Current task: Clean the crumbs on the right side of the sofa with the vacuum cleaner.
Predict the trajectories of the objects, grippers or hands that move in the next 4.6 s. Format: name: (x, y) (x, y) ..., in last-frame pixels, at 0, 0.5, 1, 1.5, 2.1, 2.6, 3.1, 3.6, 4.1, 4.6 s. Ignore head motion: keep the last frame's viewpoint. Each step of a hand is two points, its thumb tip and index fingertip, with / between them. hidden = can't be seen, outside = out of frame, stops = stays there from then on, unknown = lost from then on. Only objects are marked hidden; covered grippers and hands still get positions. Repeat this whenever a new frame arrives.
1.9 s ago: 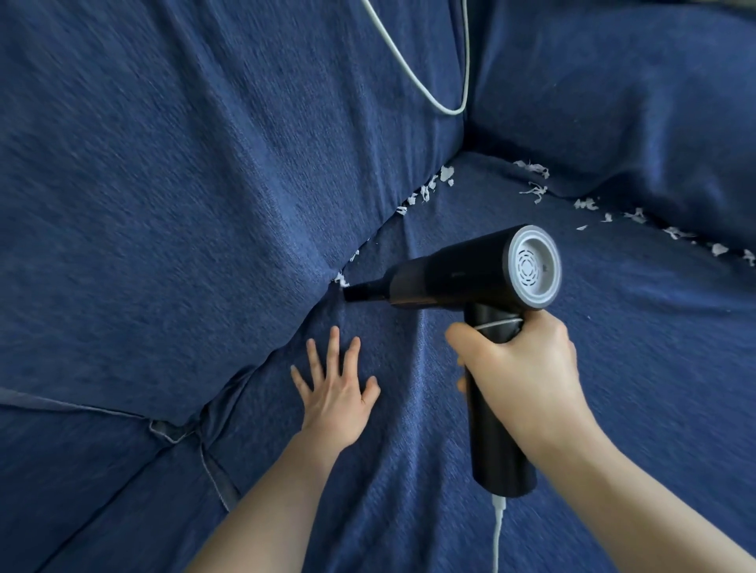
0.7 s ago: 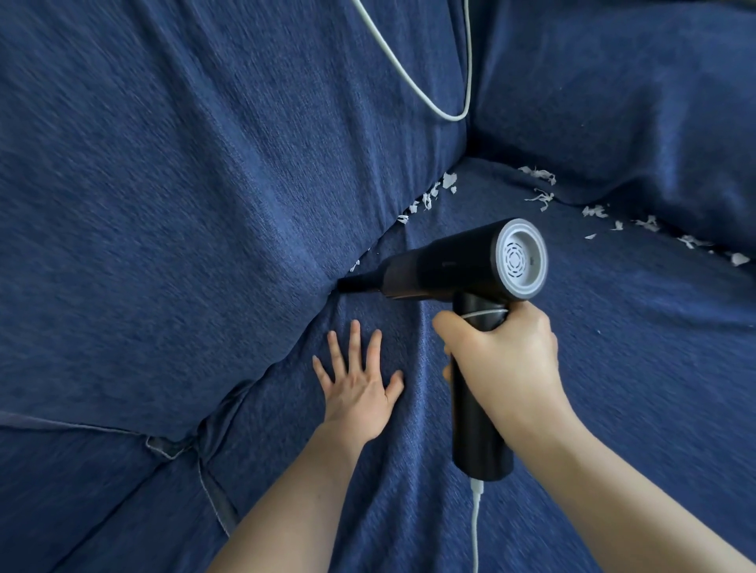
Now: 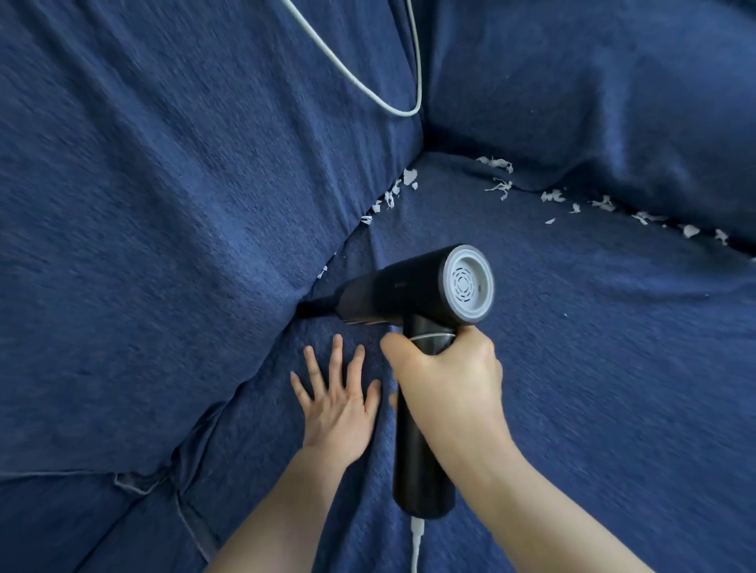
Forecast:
black handheld vacuum cleaner: (417, 302) (453, 272) (446, 250) (454, 220) (498, 217) (515, 186) (522, 184) (536, 176) (532, 172) (531, 149)
left hand: (361, 372)/(354, 360) (388, 346)/(368, 307) (385, 351)/(368, 309) (420, 322)/(402, 282) (430, 322)/(404, 275) (465, 298)/(422, 253) (465, 297)/(423, 251) (471, 297)/(420, 251) stops
right hand: (391, 330)/(407, 344) (427, 309)/(438, 317) (422, 285)/(434, 294) (429, 248)/(437, 259) (471, 253)/(475, 265) (489, 225)/(490, 241) (494, 223)/(497, 240) (510, 218)/(517, 234) (510, 209)/(518, 224) (508, 186)/(517, 201)

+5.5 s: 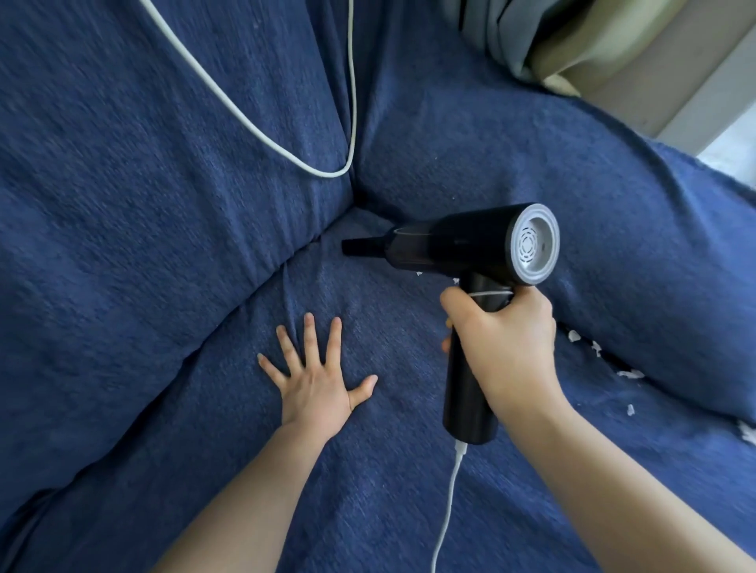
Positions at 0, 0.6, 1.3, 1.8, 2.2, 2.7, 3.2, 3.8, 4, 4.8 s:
black handheld vacuum cleaner: (474, 259) (514, 227) (554, 220) (607, 238) (629, 245) (614, 228) (580, 212) (597, 271) (605, 269) (699, 306)
left hand: (377, 373)/(330, 317) (390, 328)/(367, 285) (397, 321)/(375, 277) (428, 313)/(403, 273) (429, 314)/(401, 277) (429, 314)/(402, 276) (429, 313)/(402, 276) (428, 314)/(399, 280) (428, 313)/(400, 278) (464, 356)/(435, 300)
right hand: (452, 295)/(460, 307) (501, 265)/(509, 281) (539, 259)/(551, 274) (585, 284)/(599, 304) (606, 300)/(623, 323) (593, 281)/(608, 303) (562, 258)/(586, 275) (586, 332)/(597, 352) (587, 324)/(598, 344) (674, 358)/(692, 376)

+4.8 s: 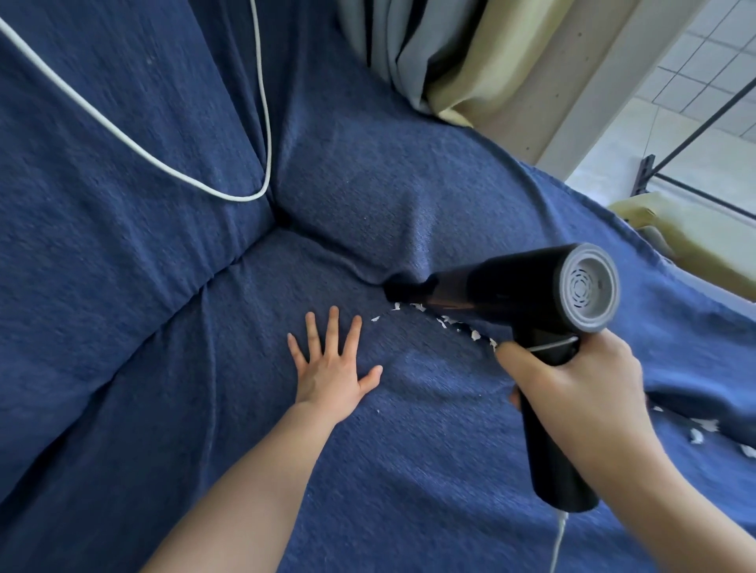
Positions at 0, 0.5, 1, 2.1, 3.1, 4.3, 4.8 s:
black handheld vacuum cleaner: (524, 308) (557, 332) (569, 354) (624, 355) (666, 395) (699, 431) (730, 450)
left hand: (381, 363)/(354, 314) (380, 365)/(351, 315) (378, 365)/(348, 320) (408, 362)/(394, 312) (433, 378)/(423, 333) (468, 409)/(455, 365) (463, 411)/(449, 371)
right hand: (508, 351)/(526, 364) (531, 385)/(552, 404) (546, 420)/(565, 434) (595, 406)/(611, 423) (635, 451)/(655, 462) (671, 482)/(729, 510) (699, 503)/outside

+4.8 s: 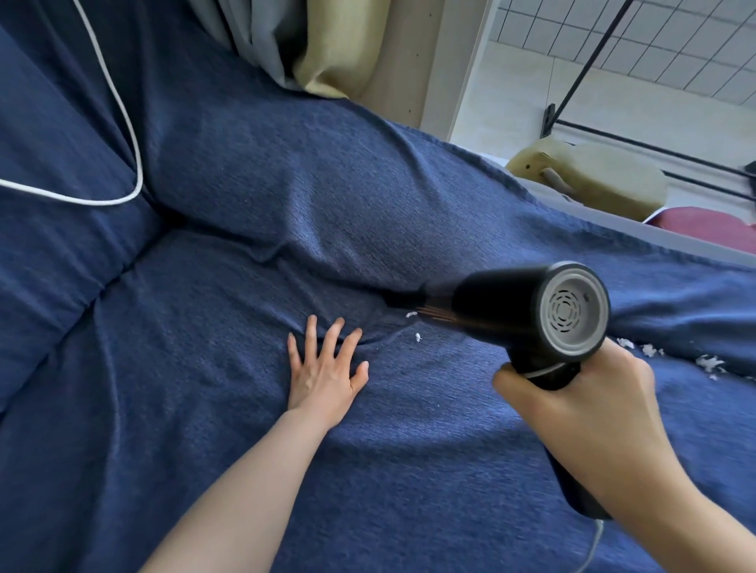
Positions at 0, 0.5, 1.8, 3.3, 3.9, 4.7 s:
black handheld vacuum cleaner: (516, 324) (581, 350) outside (755, 411) outside outside
left hand: (365, 361)/(355, 330) (367, 357)/(355, 324) (481, 375)/(455, 326) (504, 382)/(493, 331) (533, 400)/(518, 348) (532, 398)/(517, 351)
right hand: (502, 374)/(542, 383) (563, 403)/(599, 412) outside (716, 440)/(726, 466) outside outside

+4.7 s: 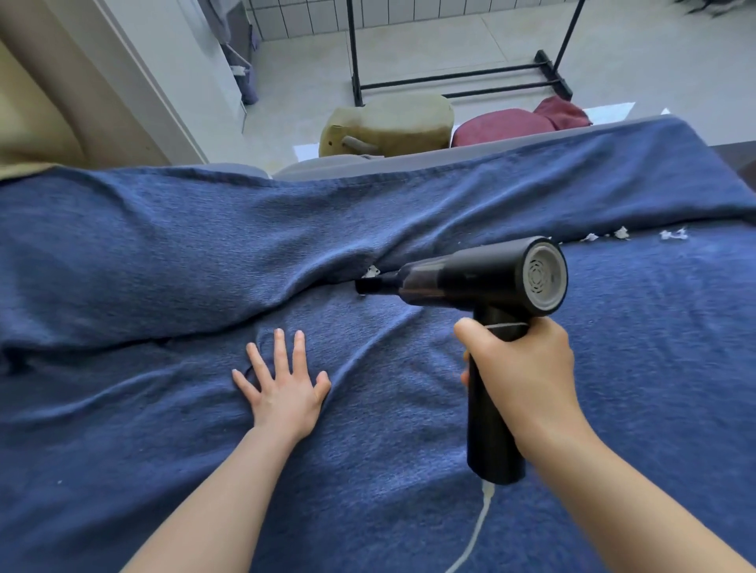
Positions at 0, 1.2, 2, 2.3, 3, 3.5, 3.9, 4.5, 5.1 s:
black handheld vacuum cleaner: (487, 292) (519, 250) (499, 230) (565, 219) (582, 187) (562, 178) (572, 175) (546, 178) (573, 183)
left hand: (324, 368)/(297, 331) (416, 334)/(385, 305) (426, 338)/(396, 310) (485, 330)/(437, 292) (479, 336)/(435, 295) (480, 336)/(437, 294) (486, 329)/(438, 292) (473, 332)/(437, 304) (466, 335)/(434, 311)
right hand: (462, 326)/(469, 342) (512, 281)/(519, 289) (498, 263)/(512, 260) (567, 263)/(595, 254) (593, 223)/(595, 225) (571, 208)/(582, 206) (577, 212)/(594, 210) (559, 215)/(571, 209) (584, 216)/(607, 205)

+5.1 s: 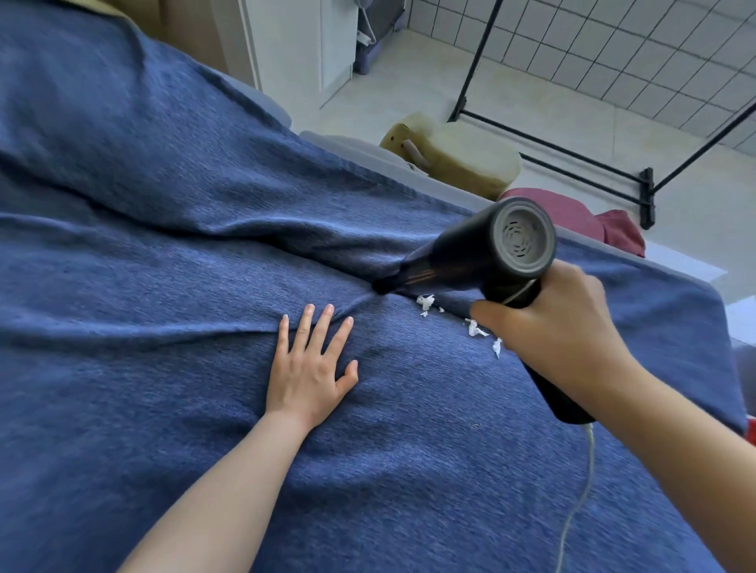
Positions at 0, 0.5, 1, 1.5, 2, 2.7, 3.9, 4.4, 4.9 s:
black handheld vacuum cleaner: (481, 262) (508, 271) (581, 308) (569, 276) (611, 288) (619, 312) (664, 354) (615, 319) (631, 326)
left hand: (352, 363)/(343, 324) (358, 357)/(344, 322) (384, 354)/(370, 311) (382, 355)/(367, 320) (437, 353)/(428, 316) (429, 362)/(421, 329) (431, 358)/(431, 322) (427, 364)/(422, 345) (421, 376)/(415, 363)
right hand: (471, 301)/(503, 305) (498, 316)/(537, 317) (572, 360)/(583, 352) (554, 312)/(582, 320) (596, 334)/(629, 341) (603, 358)/(620, 354) (641, 401)/(672, 413) (604, 363)/(650, 364) (636, 378)/(689, 373)

